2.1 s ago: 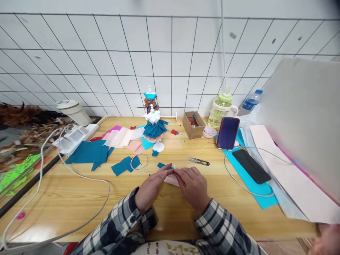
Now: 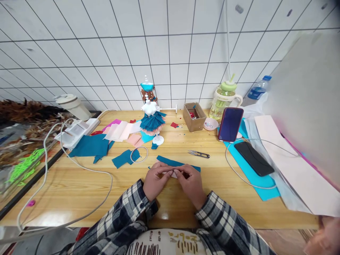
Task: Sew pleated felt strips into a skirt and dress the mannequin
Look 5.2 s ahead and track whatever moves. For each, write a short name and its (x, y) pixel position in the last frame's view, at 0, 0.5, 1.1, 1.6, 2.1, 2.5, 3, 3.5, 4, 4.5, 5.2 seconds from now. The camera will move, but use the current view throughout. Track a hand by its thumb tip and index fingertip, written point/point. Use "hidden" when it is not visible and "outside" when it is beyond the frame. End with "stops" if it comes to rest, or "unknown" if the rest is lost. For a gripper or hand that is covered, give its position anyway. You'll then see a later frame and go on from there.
left hand: (173, 171)/(176, 172) (168, 169)/(169, 170) (169, 171)/(170, 173) (170, 173)/(173, 172) (167, 171)/(171, 171) (169, 171)/(171, 173) (170, 175)/(173, 176) (168, 178)/(172, 179) (169, 177)/(173, 178) (164, 171)/(168, 172) (165, 172)/(169, 173)
right hand: (176, 170)/(173, 170) (173, 174)/(167, 167) (173, 173)/(169, 169) (174, 171)/(171, 170) (173, 174)/(168, 169) (172, 174)/(169, 171) (178, 167)/(179, 170) (194, 110)/(193, 109) (199, 112)/(197, 110) (186, 130)/(183, 129) (170, 170)/(170, 162)

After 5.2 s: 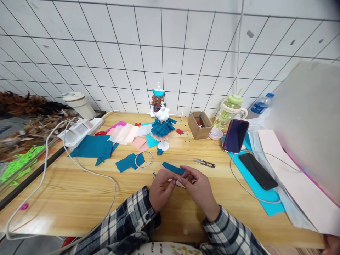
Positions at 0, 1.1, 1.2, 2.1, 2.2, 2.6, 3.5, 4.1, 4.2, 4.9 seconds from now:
teal felt strip: (180, 171) (185, 173) (185, 173) (184, 171) (184, 172) (185, 172) (181, 171) (187, 171) (190, 171) (195, 172)
pink and white layered felt strip: (180, 182) (180, 182) (180, 182) (180, 182) (180, 182) (180, 182) (180, 182) (182, 179) (185, 180) (198, 183)
left hand: (175, 179)/(178, 181) (180, 174)/(182, 170) (180, 173)/(182, 170) (180, 171)/(181, 172) (180, 172)/(182, 172) (180, 176)/(183, 176) (175, 176)/(182, 174) (171, 175)/(174, 170) (171, 181)/(172, 175) (165, 174)/(163, 175)
right hand: (180, 178)/(179, 169) (196, 179)/(191, 176) (196, 181)/(190, 176) (184, 180)/(182, 177) (184, 181)/(182, 177) (186, 182)/(182, 177) (185, 185)/(182, 174) (188, 186)/(184, 175) (193, 187)/(185, 175) (178, 201)/(177, 178)

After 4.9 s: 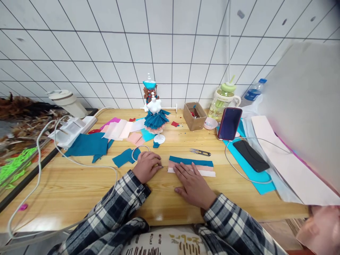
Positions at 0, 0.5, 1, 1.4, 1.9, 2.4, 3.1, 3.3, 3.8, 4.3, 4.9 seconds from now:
pink and white layered felt strip: (192, 170) (202, 167) stops
thin white tape roll: (141, 152) (140, 153) (143, 148) (169, 161) (171, 161) (171, 165) (171, 165) (170, 165) (166, 164) (165, 164) (166, 161)
left hand: (161, 166)/(160, 167) (140, 155)/(140, 154) (143, 155)/(144, 151) (168, 170)/(169, 170) (172, 174)/(177, 169) (173, 178)/(176, 176) (172, 178)/(177, 175) (171, 179)/(177, 166) (170, 177)/(173, 173) (169, 178)/(173, 173) (170, 173)/(173, 168)
right hand: (175, 189)/(173, 168) (179, 185)/(174, 167) (165, 181)/(159, 169) (174, 172)/(173, 165) (176, 169)/(175, 165) (177, 172)/(173, 163) (178, 173)/(174, 158) (175, 175)/(173, 161) (174, 174)/(172, 168) (173, 175)/(172, 172) (176, 169)/(172, 164)

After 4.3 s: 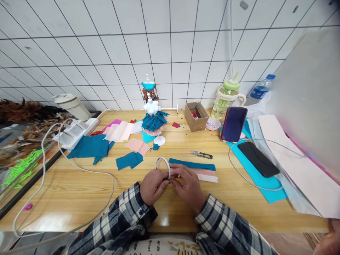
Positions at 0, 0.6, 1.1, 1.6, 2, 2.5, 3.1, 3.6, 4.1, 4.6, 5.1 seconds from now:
thin white tape roll: (163, 168) (164, 165) (167, 174) (139, 151) (143, 155) stops
left hand: (167, 182)/(172, 177) (168, 177)/(172, 172) (167, 176)/(170, 173) (145, 158)/(146, 156) (158, 169)/(159, 161) (168, 178)/(171, 177) (165, 175)/(172, 172) (166, 181)/(173, 176) (167, 182)/(174, 178) (168, 180)/(174, 178) (165, 182)/(173, 181)
right hand: (172, 179)/(170, 176) (175, 173)/(171, 168) (177, 174)/(173, 176) (181, 174)/(178, 175) (175, 173)/(173, 175) (175, 173)/(174, 174) (177, 173)/(176, 165) (172, 177)/(168, 173) (175, 177)/(170, 175) (175, 174)/(173, 174) (202, 125)/(203, 126)

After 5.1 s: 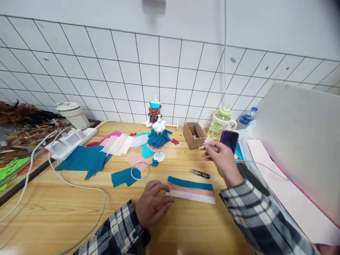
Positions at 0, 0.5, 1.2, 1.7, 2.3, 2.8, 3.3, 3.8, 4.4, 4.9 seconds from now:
left hand: (167, 202)/(175, 201) (164, 202)/(171, 202) (164, 200)/(171, 199) (166, 202)/(172, 200) (172, 200)/(171, 186) (170, 196)/(170, 192) (169, 195)/(169, 196) (170, 193)/(169, 193) (171, 194)/(171, 194) (166, 189)/(167, 192)
right hand: (205, 146)/(205, 146) (199, 133)/(198, 133) (169, 195)/(168, 193) (172, 196)/(171, 196) (178, 186)/(177, 189) (179, 184)/(176, 185) (173, 187)/(171, 192) (172, 190)/(169, 189) (173, 190)/(171, 191) (174, 194)/(169, 190)

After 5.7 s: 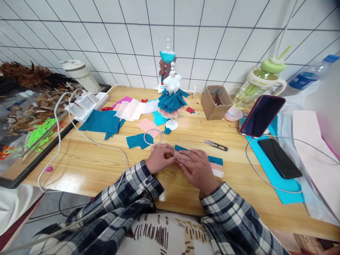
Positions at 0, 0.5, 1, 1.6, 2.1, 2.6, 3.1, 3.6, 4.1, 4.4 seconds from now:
teal felt strip: (207, 158) (207, 158) (207, 158) (207, 158) (207, 158) (207, 158) (207, 158) (207, 158) (199, 154) (204, 167)
pink and white layered felt strip: (214, 169) (214, 169) (214, 169) (214, 169) (214, 169) (214, 169) (214, 169) (214, 169) (196, 163) (194, 168)
left hand: (176, 157)/(174, 159) (176, 157)/(175, 160) (176, 157)/(175, 160) (177, 156)/(176, 159) (178, 158)/(175, 161) (175, 160)/(174, 148) (180, 166)/(175, 161) (176, 162)/(175, 158) (171, 151)/(166, 150) (186, 175)/(188, 161)
right hand: (181, 164)/(174, 159) (182, 162)/(176, 159) (183, 162)/(177, 159) (180, 165)/(179, 159) (180, 162)/(180, 161) (193, 155)/(192, 155) (188, 158)/(188, 156) (187, 159)/(188, 157) (207, 162)/(209, 162) (197, 184)/(193, 182)

